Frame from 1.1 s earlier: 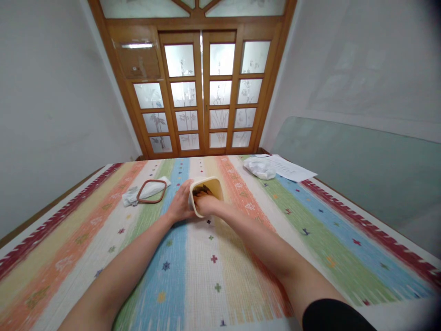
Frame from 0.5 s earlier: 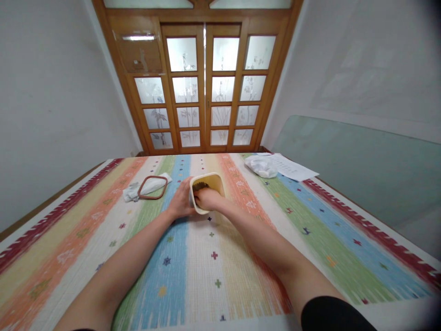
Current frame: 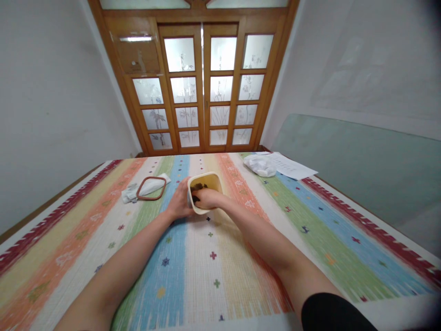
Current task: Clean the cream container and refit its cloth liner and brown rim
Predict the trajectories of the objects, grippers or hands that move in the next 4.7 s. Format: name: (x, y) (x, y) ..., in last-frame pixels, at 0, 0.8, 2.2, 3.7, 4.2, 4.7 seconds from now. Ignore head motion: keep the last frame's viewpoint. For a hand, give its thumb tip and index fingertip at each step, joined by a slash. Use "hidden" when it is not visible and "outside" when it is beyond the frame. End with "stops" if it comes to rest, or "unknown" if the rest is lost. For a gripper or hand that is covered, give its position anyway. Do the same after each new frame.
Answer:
small gray cleaning cloth: (197, 189) (194, 196) (196, 197) (196, 207) (201, 197) (205, 189)
right hand: (195, 204)/(193, 200) (198, 199)/(196, 202) (197, 206)/(199, 208) (200, 214)/(203, 216) unknown

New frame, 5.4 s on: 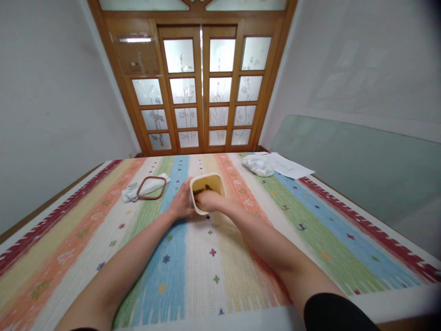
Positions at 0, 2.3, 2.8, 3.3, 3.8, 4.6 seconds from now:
small gray cleaning cloth: (201, 190) (201, 201) (203, 191) (204, 189) (206, 190) hidden
right hand: (197, 205)/(197, 205) (201, 210)/(203, 212) (200, 209)/(201, 208) stops

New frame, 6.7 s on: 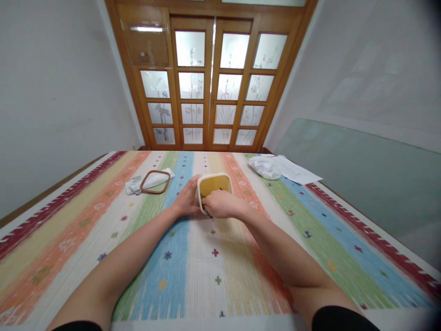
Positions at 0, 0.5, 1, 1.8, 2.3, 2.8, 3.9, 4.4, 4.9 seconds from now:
cream plastic container: (215, 191) (215, 192) (215, 192) (215, 191) (214, 190) (214, 191) (203, 178) (216, 178) (206, 183)
small gray cleaning cloth: (207, 210) (210, 191) (210, 189) (205, 198) (207, 192) (209, 189) (214, 181) (210, 176) (198, 186)
left hand: (204, 208)/(202, 179) (205, 209)/(202, 179) (205, 209)/(202, 179) (204, 208)/(203, 179) (205, 208)/(202, 178) (206, 209)/(203, 179) (203, 197)/(191, 171) (207, 202)/(200, 176) (203, 200)/(190, 174)
right hand: (206, 207)/(208, 210) (204, 206)/(205, 206) (204, 206)/(204, 205) (205, 207)/(207, 209) (204, 206)/(205, 205) (203, 205)/(202, 203) (203, 201)/(201, 197) (205, 178)/(205, 177) (195, 189)/(193, 191)

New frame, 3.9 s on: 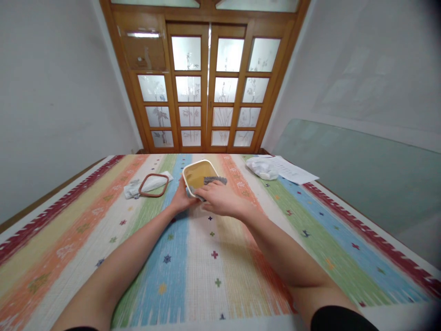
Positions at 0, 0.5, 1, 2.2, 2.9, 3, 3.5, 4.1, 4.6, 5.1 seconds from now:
cream plastic container: (201, 179) (214, 179) (205, 184) (213, 194) (212, 193) (213, 193) (211, 190) stops
small gray cleaning cloth: (212, 182) (208, 177) (196, 188) (211, 192) (204, 195) (205, 192) (200, 201) stops
left hand: (202, 199)/(189, 173) (206, 203)/(198, 178) (201, 201)/(188, 176) (204, 211)/(202, 183) (204, 210)/(200, 181) (205, 210)/(201, 182) (204, 207)/(198, 180) stops
right hand: (201, 203)/(199, 198) (203, 179)/(203, 179) (193, 190)/(191, 193) (203, 210)/(202, 209) (201, 205)/(202, 206) (200, 205)/(200, 204) (202, 206)/(202, 208) (205, 206)/(204, 210) (205, 207)/(205, 210) (202, 209)/(203, 213)

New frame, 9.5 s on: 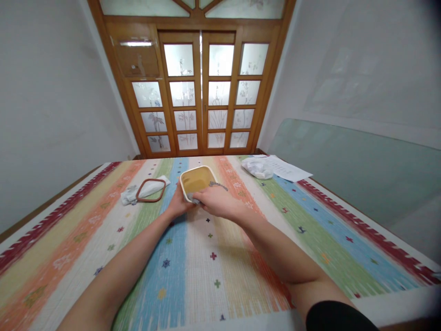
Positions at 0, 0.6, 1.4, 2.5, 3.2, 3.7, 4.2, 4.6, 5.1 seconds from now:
right hand: (202, 204)/(199, 203) (199, 191)/(196, 187) (188, 196)/(190, 199) (196, 211)/(195, 209) (200, 213)/(197, 209) (204, 211)/(204, 213) (198, 213)/(195, 208) (207, 209)/(205, 213) unknown

